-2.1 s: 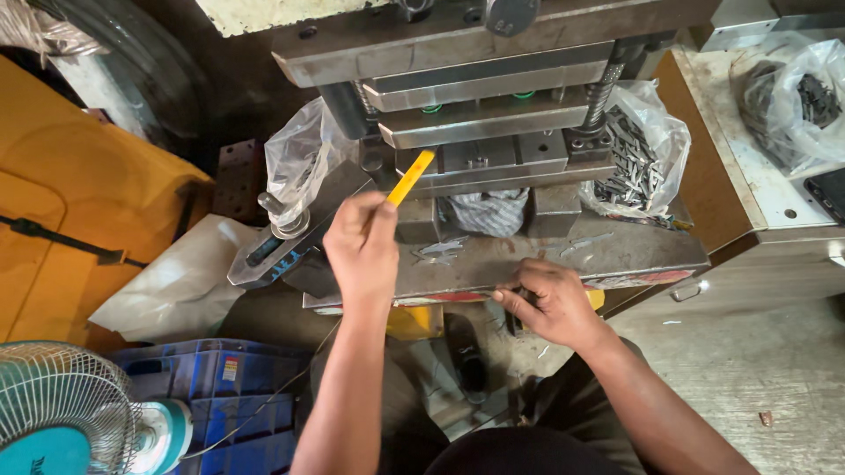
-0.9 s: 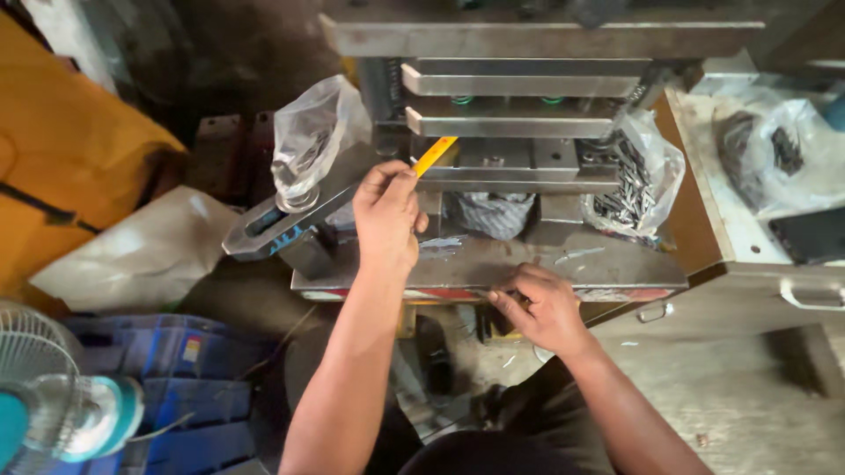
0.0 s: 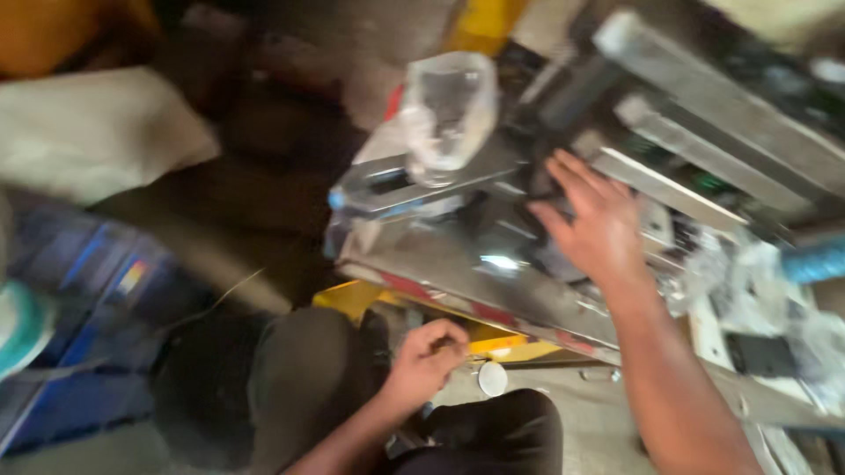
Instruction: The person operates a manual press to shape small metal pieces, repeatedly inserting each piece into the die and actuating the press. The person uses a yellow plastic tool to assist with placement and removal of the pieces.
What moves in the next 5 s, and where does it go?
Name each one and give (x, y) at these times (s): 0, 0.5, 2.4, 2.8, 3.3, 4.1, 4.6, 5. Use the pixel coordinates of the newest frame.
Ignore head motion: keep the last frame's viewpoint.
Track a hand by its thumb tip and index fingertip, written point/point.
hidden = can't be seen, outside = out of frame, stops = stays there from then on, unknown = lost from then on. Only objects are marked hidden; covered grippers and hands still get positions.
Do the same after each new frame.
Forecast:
left hand: (463, 349)/(463, 349) (472, 345)/(468, 342) (485, 342)/(484, 331) (474, 355)/(470, 354) (473, 358)/(470, 356) stops
right hand: (535, 205)/(553, 163) (504, 97)/(509, 81) unknown

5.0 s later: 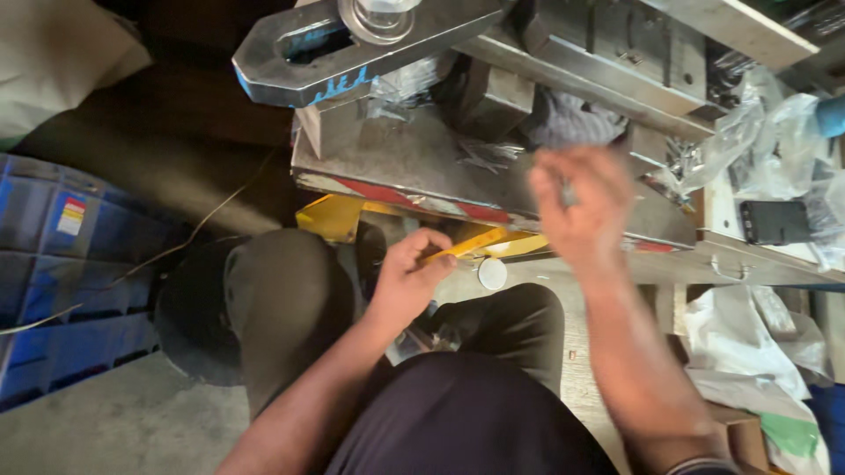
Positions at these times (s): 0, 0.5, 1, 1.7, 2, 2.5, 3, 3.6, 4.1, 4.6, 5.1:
small thin metal strip: hidden (480, 149) (477, 142) (520, 149) (512, 177) (538, 179) (556, 180) (551, 176) (539, 185) (598, 126) (627, 10)
right hand: (539, 158)/(548, 143) (489, 161)/(499, 154) (489, 156)/(499, 153) (516, 166)/(532, 142) (527, 176)/(536, 161) (547, 192)/(555, 178) (555, 188)/(565, 184) (558, 186)/(562, 182) (551, 190)/(560, 187) (601, 148)/(606, 130) (587, 56)/outside

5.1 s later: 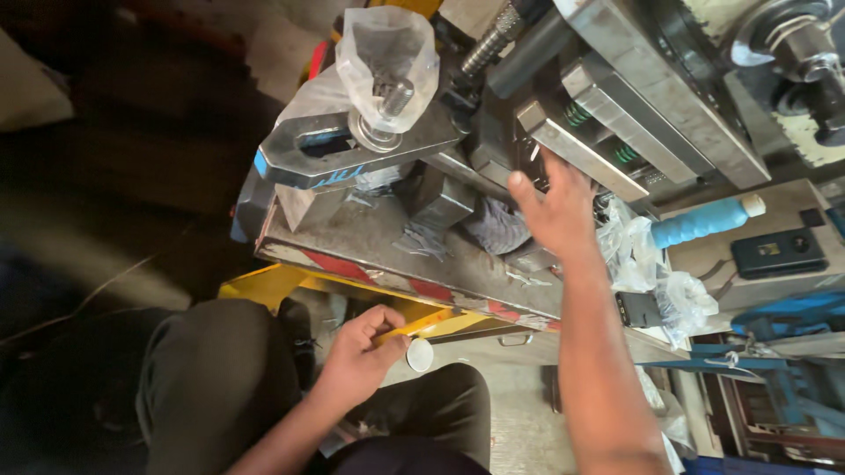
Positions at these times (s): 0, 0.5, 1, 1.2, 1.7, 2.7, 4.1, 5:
yellow plastic tool: (419, 325) (422, 326) (423, 327) (421, 326) (419, 325) (421, 327) (526, 173) (511, 158)
left hand: (407, 340)/(405, 335) (410, 344)/(409, 336) (412, 345)/(411, 337) (410, 344)/(408, 335) (408, 343)/(405, 336) (408, 346)/(405, 342) (508, 177)/(509, 176) (496, 156)/(493, 153)
right hand: (511, 178)/(537, 137) (503, 165)/(532, 127) (507, 157)/(530, 126) (505, 155)/(530, 122) (500, 164)/(531, 122) (502, 185)/(534, 139) (492, 298)/(496, 281) (497, 303)/(503, 286)

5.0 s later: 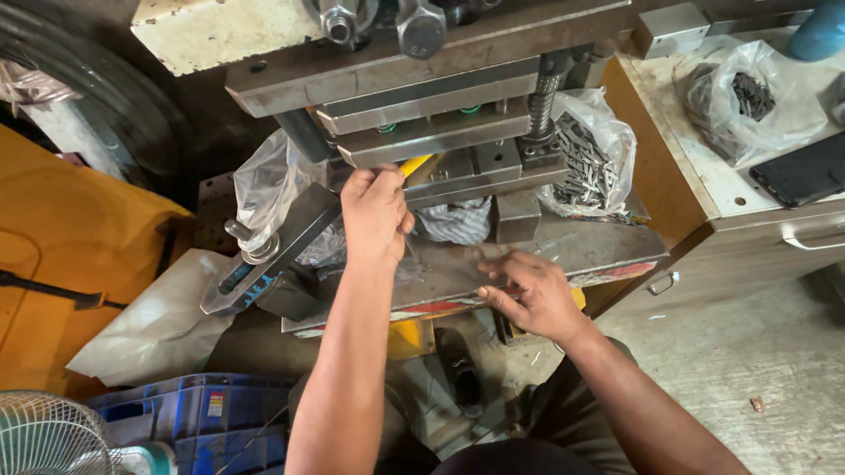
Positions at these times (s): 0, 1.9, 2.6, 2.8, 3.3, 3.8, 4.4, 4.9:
yellow plastic tool: (413, 165) (458, 340) (457, 350) (458, 350) (457, 353) (460, 351) (470, 352) (473, 358)
small thin metal strip: hidden hidden (489, 149) (505, 158) hidden hidden (491, 150) hidden
left hand: (397, 174)/(392, 174) (444, 352)/(442, 342) (438, 363)/(439, 361) (436, 366)/(437, 363) (437, 370)/(438, 366) (441, 365)/(441, 363) (452, 369)/(451, 368) (458, 378)/(457, 375)
right hand: (482, 292)/(486, 272) (472, 196)/(495, 125) (493, 192)/(503, 152) (518, 175)/(524, 170) (609, 153)/(616, 134) (487, 185)/(476, 159) (504, 160)/(500, 155) (470, 180)/(479, 125)

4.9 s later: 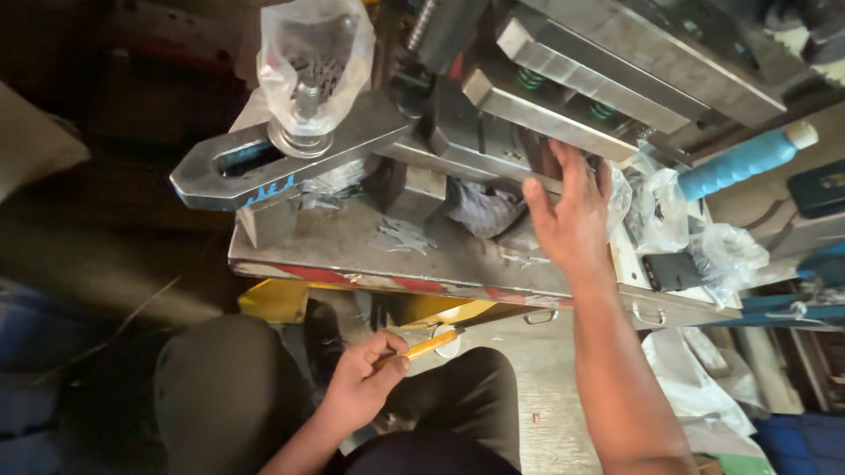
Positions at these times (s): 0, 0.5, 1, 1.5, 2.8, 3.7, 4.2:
left hand: (405, 363)/(405, 360) (400, 367)/(399, 365) (398, 371)/(397, 370) (387, 372)/(388, 371) (390, 358)/(390, 352) (395, 367)/(395, 365) (400, 371)/(401, 368)
right hand: (528, 181)/(563, 136) (502, 158)/(548, 116) (501, 143)/(541, 128) (505, 144)/(540, 114) (518, 269)/(526, 265) (497, 165)/(537, 117) (504, 157)/(538, 107)

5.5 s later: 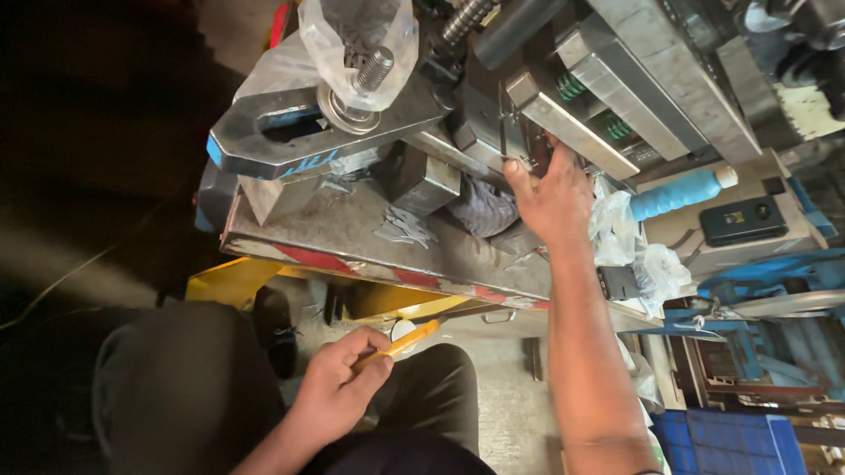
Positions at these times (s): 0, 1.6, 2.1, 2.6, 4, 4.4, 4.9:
yellow plastic tool: (407, 340) (394, 317) (384, 322) (421, 290) (485, 138) (485, 136) (476, 213)
left hand: (388, 363)/(387, 359) (386, 327)/(381, 315) (377, 330)/(372, 319) (389, 304)/(388, 299) (465, 136)/(466, 131) (473, 136)/(472, 132) (436, 234)/(438, 238)

